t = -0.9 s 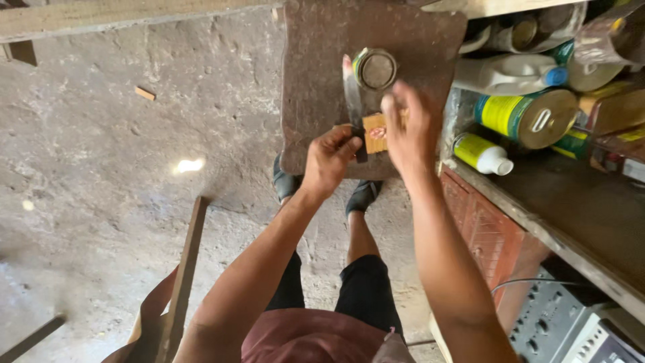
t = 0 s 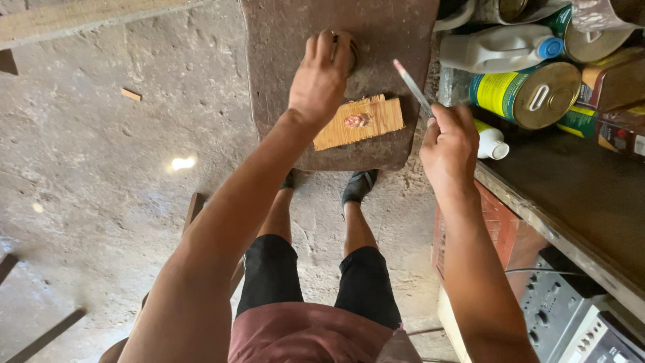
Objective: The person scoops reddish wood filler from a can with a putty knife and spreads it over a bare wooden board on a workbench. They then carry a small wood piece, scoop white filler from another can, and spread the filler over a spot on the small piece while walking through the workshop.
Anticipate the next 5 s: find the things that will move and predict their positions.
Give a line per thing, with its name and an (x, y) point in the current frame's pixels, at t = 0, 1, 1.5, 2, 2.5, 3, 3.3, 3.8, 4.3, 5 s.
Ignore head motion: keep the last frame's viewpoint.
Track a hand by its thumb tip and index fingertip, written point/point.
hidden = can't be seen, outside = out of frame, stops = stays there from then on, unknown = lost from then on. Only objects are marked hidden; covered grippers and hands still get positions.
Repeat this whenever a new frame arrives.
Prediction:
metal putty knife: (416, 93) (385, 66) (376, 89) (394, 141) (378, 146) (379, 148) (397, 188) (441, 219) (451, 205) (389, 160)
small green and yellow can: (350, 56) (350, 56) (350, 56) (350, 56) (350, 56) (346, 63) (342, 88) (424, 171) (480, 138) (475, 141)
round metal can lid: (348, 52) (286, 123) (298, 104) (353, 58) (354, 58) (348, 62) (349, 89) (431, 172) (484, 140) (480, 143)
left hand: (335, 71)/(340, 25) (306, 140)/(266, 101) (319, 122)/(281, 80) (352, 78)/(341, 31) (337, 73)/(341, 53) (329, 77)/(338, 51) (338, 102)/(353, 60) (426, 183)/(428, 147) (479, 137)/(504, 108) (341, 157)/(315, 112)
right hand: (434, 119)/(433, 104) (417, 83)/(410, 72) (408, 105)/(400, 96) (405, 162)/(400, 141) (391, 170)/(384, 151) (388, 169)/(388, 156) (397, 204)/(400, 193) (435, 233)/(437, 224) (448, 217)/(450, 209) (393, 180)/(395, 170)

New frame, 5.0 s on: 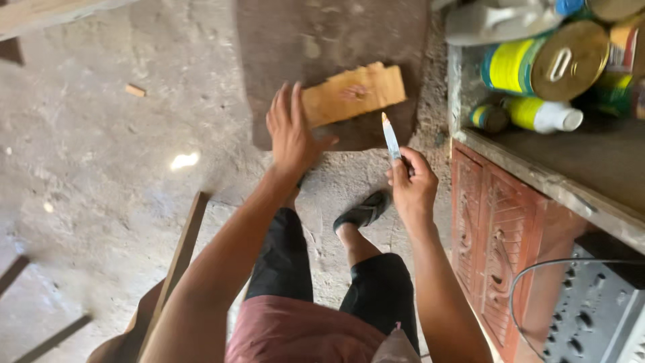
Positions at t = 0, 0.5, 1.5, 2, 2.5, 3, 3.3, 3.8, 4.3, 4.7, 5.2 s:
metal putty knife: (391, 140) (393, 184) outside outside outside outside outside outside outside outside outside
small plywood piece with filler: (353, 95) (311, 165) outside outside outside outside outside outside outside outside outside
left hand: (339, 138)/(308, 87) (302, 179)/(287, 172) outside outside outside outside outside outside outside outside outside
right hand: (397, 162)/(399, 151) (410, 202)/(410, 192) outside outside outside outside outside outside outside outside outside

